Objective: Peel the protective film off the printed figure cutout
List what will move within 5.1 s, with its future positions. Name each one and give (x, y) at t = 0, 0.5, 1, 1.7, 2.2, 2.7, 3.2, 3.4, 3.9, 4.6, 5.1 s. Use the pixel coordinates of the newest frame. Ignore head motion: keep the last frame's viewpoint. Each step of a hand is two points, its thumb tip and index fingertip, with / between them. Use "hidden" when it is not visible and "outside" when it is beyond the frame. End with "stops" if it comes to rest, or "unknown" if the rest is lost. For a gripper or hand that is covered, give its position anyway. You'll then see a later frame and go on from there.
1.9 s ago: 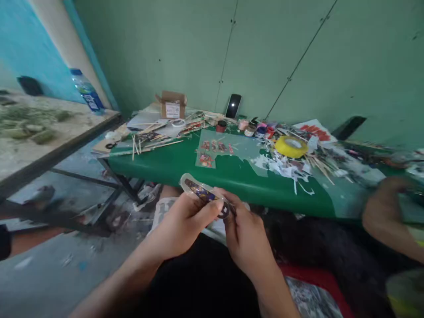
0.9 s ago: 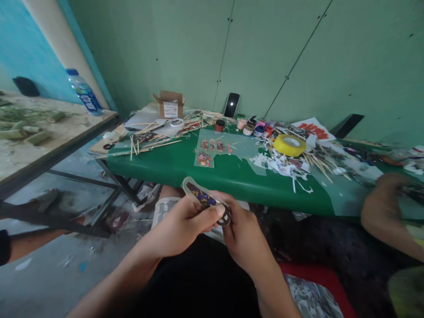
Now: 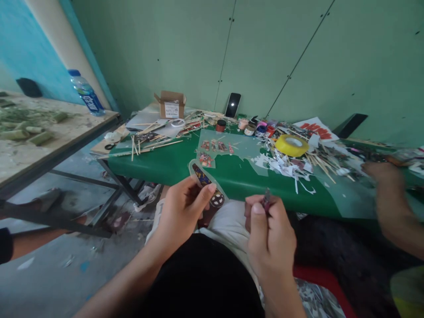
printed figure cutout with clear film: (207, 184) (208, 186) (208, 186) (209, 185) (210, 185) (212, 189) (215, 194) (214, 194) (213, 198) (219, 205) (218, 202)
small dark snips: (267, 201) (227, 199) (228, 205) (226, 208) (225, 205) (227, 208) (230, 212) (231, 214) hidden hidden (232, 220)
left hand: (214, 185)/(208, 199) (211, 183)/(207, 203) (216, 194)/(209, 216) (213, 192)/(207, 215) (212, 195)/(204, 219) (216, 195)/(208, 220) (220, 197)/(205, 223) (218, 201)/(206, 218) (218, 192)/(210, 214) (226, 200)/(215, 222) (220, 207)/(213, 218)
right hand: (256, 209)/(246, 204) (226, 208)/(214, 198) (224, 211)/(211, 198) (221, 211)/(210, 199) (222, 210)/(211, 203) (222, 209)/(212, 208) (226, 210)/(214, 205) (227, 211)/(217, 208) (226, 211)/(212, 208) (226, 214)/(215, 214) (228, 216)/(216, 214)

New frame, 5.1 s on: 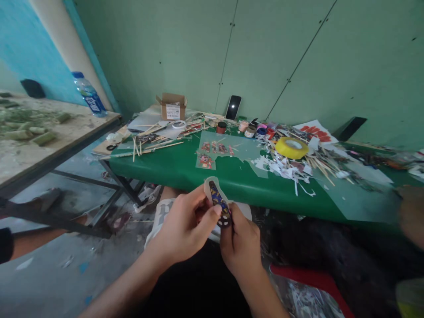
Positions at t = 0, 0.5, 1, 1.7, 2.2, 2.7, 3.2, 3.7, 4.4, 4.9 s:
printed figure cutout with clear film: (219, 202) (214, 206) (217, 208) (225, 222) (225, 221) (227, 225) (228, 233) (233, 254) (210, 219) (218, 196)
small dark snips: (232, 221) hidden hidden hidden hidden hidden hidden (228, 197) (245, 194) (228, 202)
left hand: (221, 208)/(214, 218) (212, 189)/(206, 207) (212, 193)/(207, 215) (221, 200)/(214, 223) (219, 198)/(204, 225) (216, 197)/(207, 222) (216, 193)/(207, 220) (226, 201)/(214, 229) (218, 194)/(214, 207) (224, 191)/(216, 212)
right hand: (228, 217)/(217, 214) (224, 214)/(209, 202) (225, 219)/(214, 216) (223, 214)/(213, 215) (223, 222)/(212, 210) (222, 221)/(212, 214) (221, 214)/(208, 208) (222, 200)/(214, 200) (234, 203)/(226, 210) (226, 205)/(215, 194)

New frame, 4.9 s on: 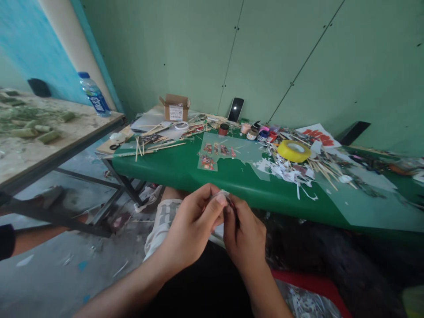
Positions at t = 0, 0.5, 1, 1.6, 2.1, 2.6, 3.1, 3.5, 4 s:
printed figure cutout with clear film: (222, 197) (224, 200) (226, 207) (224, 209) (224, 210) (217, 189) (203, 196) (203, 210) (195, 203)
small dark snips: (231, 204) (228, 198) (237, 194) (247, 196) (257, 202) (255, 194) (254, 188) (252, 197) (258, 195)
left hand: (227, 192)/(219, 213) (225, 198)/(223, 214) (229, 202)/(221, 221) (222, 205)/(223, 218) (223, 203)/(223, 216) (213, 185)/(209, 185) (220, 194)/(213, 180) (230, 207)/(224, 230) (222, 198)/(225, 220)
right hand: (229, 206)/(218, 196) (228, 207)/(220, 193) (235, 195)/(228, 185) (233, 202)/(228, 203) (232, 205)/(231, 206) unknown

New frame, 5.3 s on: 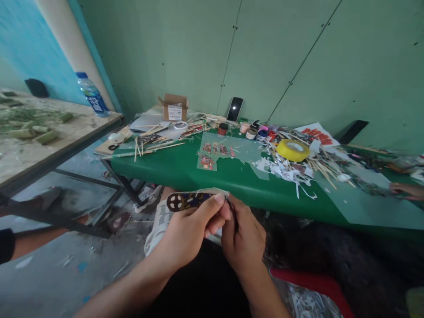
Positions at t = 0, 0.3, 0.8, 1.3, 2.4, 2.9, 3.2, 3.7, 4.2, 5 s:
printed figure cutout with clear film: (193, 201) (194, 201) (193, 204) (193, 207) (194, 211) (199, 215) (198, 218) (199, 216) (207, 192) (203, 183)
small dark snips: (233, 210) (232, 210) (232, 212) (233, 214) (234, 217) (239, 223) (236, 224) (239, 227) (248, 197) (227, 208)
left hand: (222, 194)/(225, 220) (222, 194)/(225, 220) (225, 197)/(222, 224) (222, 199)/(223, 226) (225, 210)/(220, 241) (226, 215)/(222, 243) (226, 219)/(220, 246) (230, 223)/(223, 252) (229, 208)/(213, 221) (218, 184)/(206, 207)
right hand: (230, 208)/(219, 195) (228, 209)/(219, 192) (227, 211)/(220, 190) (227, 213)/(218, 193) (228, 221)/(210, 212) (233, 223)/(214, 212) (232, 225)/(214, 213) (230, 225)/(214, 220) (231, 200)/(231, 217) (221, 209)/(215, 217)

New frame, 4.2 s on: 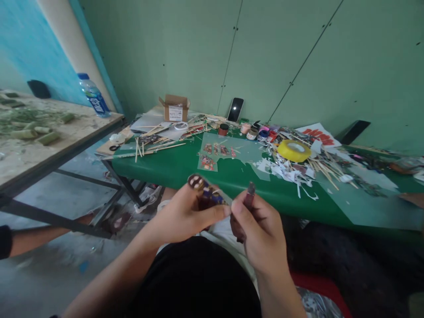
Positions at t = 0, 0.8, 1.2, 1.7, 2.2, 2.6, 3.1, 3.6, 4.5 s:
printed figure cutout with clear film: (208, 193) (203, 183) (201, 188) (205, 188) (205, 188) (206, 191) (212, 189) (212, 188) (214, 191)
small dark snips: (249, 197) (228, 208) (231, 211) (230, 212) (231, 212) (232, 217) (236, 215) (233, 212) (234, 221)
left hand: (230, 208)/(214, 222) (219, 184)/(207, 207) (217, 195)/(207, 220) (220, 198)/(213, 222) (222, 196)/(208, 218) (223, 198)/(204, 221) (223, 203)/(212, 224) (221, 194)/(211, 218) (222, 199)/(218, 219)
right hand: (232, 200)/(232, 217) (222, 209)/(216, 218) (223, 211)/(216, 215) (224, 214)/(216, 219) (225, 211)/(216, 216) (226, 211)/(217, 213) (228, 211)/(220, 217) (225, 211)/(216, 216) (227, 213)/(217, 220)

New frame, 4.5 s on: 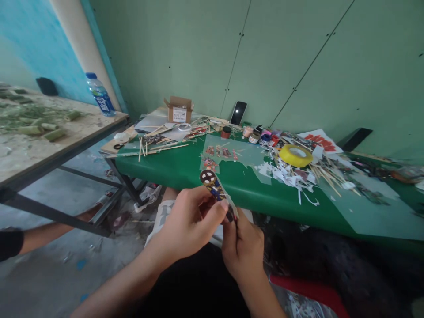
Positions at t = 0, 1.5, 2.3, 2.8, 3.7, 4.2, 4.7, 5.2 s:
printed figure cutout with clear film: (217, 193) (217, 199) (220, 205) (226, 210) (223, 206) (226, 208) (227, 212) (229, 215)
small dark snips: (236, 223) (235, 228) hidden hidden (225, 199) (227, 201) stops
left hand: (225, 200)/(221, 221) (222, 189)/(206, 216) (221, 196)/(206, 224) (230, 202)/(216, 231) (225, 190)/(211, 213) (221, 195)/(213, 219) (223, 196)/(211, 218) (225, 198)/(212, 223)
right hand: (229, 215)/(219, 222) (228, 215)/(216, 204) (228, 215)/(215, 211) (232, 219)/(219, 215) (229, 219)/(215, 213) (229, 219)/(217, 227) (228, 220)/(216, 210) (229, 220)/(216, 211)

